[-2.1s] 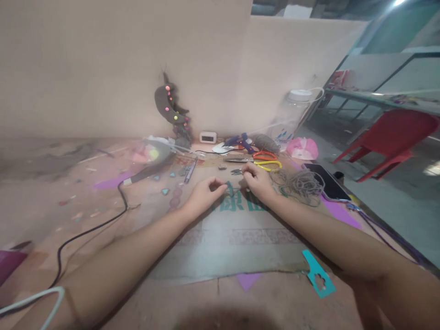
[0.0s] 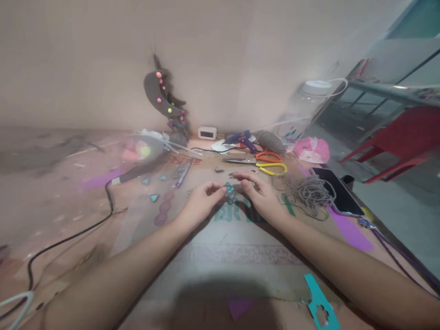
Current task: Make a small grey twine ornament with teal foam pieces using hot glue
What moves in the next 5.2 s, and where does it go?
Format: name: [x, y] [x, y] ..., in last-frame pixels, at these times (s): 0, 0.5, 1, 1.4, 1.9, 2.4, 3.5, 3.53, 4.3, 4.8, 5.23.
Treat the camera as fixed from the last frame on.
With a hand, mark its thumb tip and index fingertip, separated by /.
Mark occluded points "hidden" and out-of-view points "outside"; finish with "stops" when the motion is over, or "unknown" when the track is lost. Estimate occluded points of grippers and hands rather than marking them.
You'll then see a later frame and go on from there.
grey twine strand: [232, 197] [232, 199] [232, 200] [232, 201] hidden hidden [249, 189] [249, 190] [240, 197] stops
right hand: [240, 179]/[233, 178] [234, 187]/[230, 188] [233, 191]/[228, 184] [233, 190]/[234, 193] [232, 195]/[233, 199] [231, 195]/[232, 199] [226, 215]/[221, 206] [227, 215]/[222, 204] [268, 163]/[268, 164] [249, 149]/[252, 141] [242, 146]/[244, 138]

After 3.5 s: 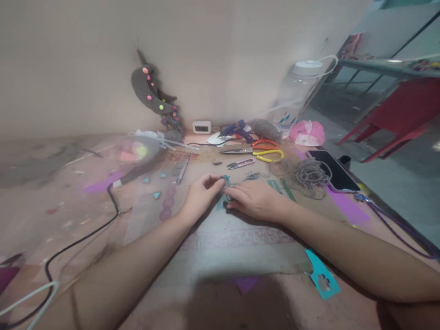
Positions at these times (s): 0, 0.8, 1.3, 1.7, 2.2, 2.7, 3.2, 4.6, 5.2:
blue hot glue gun: [235, 129] [235, 129] [235, 129] [236, 129] [253, 107] [265, 153] [258, 179] [254, 181] [253, 181]
grey twine strand: [247, 178] [239, 186] [236, 187] [236, 186] [236, 186] [231, 191] [228, 188] stops
right hand: [228, 204]/[223, 194] [264, 150]/[264, 152] [245, 139]/[247, 131] [238, 137]/[239, 129] [241, 120]/[243, 124] [252, 163]/[254, 165] [248, 186]/[250, 186] [244, 188]/[251, 189] [243, 186]/[253, 190]

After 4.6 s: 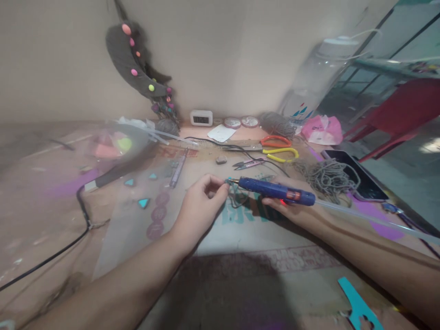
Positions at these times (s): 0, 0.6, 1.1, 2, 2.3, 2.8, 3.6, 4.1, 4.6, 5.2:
blue hot glue gun: [278, 192] [276, 192] [278, 191] [280, 189] [278, 190] [279, 189] [279, 188] [317, 150] [259, 116] [242, 123]
grey twine strand: [236, 199] [236, 199] [236, 199] [237, 199] [237, 199] [237, 198] [237, 198] [241, 199] [246, 195] [248, 194]
right hand: [258, 196]/[267, 197] [257, 195]/[268, 199] [257, 195]/[267, 198] [258, 193]/[268, 197] [259, 193]/[267, 197] [258, 192]/[268, 197] [261, 191]/[269, 196] [295, 160]/[282, 167] [255, 126]/[258, 126] [241, 133]/[243, 128]

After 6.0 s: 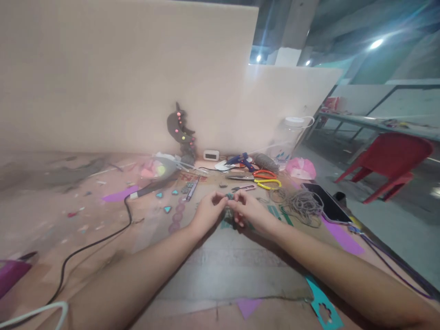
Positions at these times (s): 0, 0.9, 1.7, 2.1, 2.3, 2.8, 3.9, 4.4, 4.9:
grey twine strand: [231, 213] [232, 203] [233, 198] [233, 198] [234, 199] [234, 199] [233, 200] [230, 204] [234, 202]
right hand: [225, 201]/[235, 201] [232, 200]/[235, 197] [234, 198]/[231, 190] [235, 198]/[231, 196] [236, 196]/[233, 198] [232, 202]/[232, 190] [232, 201]/[234, 187] [229, 203]/[237, 194] [233, 197]/[235, 192]

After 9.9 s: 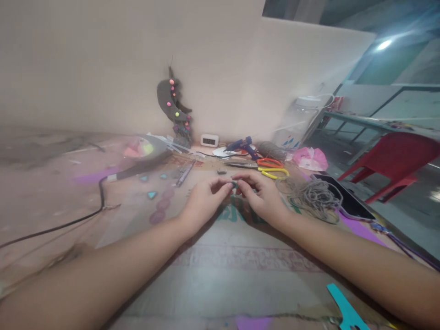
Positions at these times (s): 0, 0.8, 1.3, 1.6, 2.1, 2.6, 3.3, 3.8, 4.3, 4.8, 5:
grey twine strand: [236, 194] [233, 195] [233, 195] [233, 193] [226, 193] [233, 198] stops
left hand: [233, 185]/[236, 188] [233, 184]/[233, 187] [233, 184]/[235, 186] [234, 179]/[235, 183] [227, 178]/[223, 188] [235, 186]/[234, 183] [233, 186]/[234, 186] [233, 184]/[232, 189] [228, 178]/[232, 185] [229, 179]/[229, 189] [235, 185]/[233, 187]
right hand: [238, 182]/[232, 181] [232, 183]/[233, 184] [231, 184]/[233, 187] [235, 181]/[235, 185] [232, 184]/[234, 188] [232, 185]/[233, 188] [232, 184]/[234, 190] [235, 182]/[236, 193] [233, 183]/[233, 188] stops

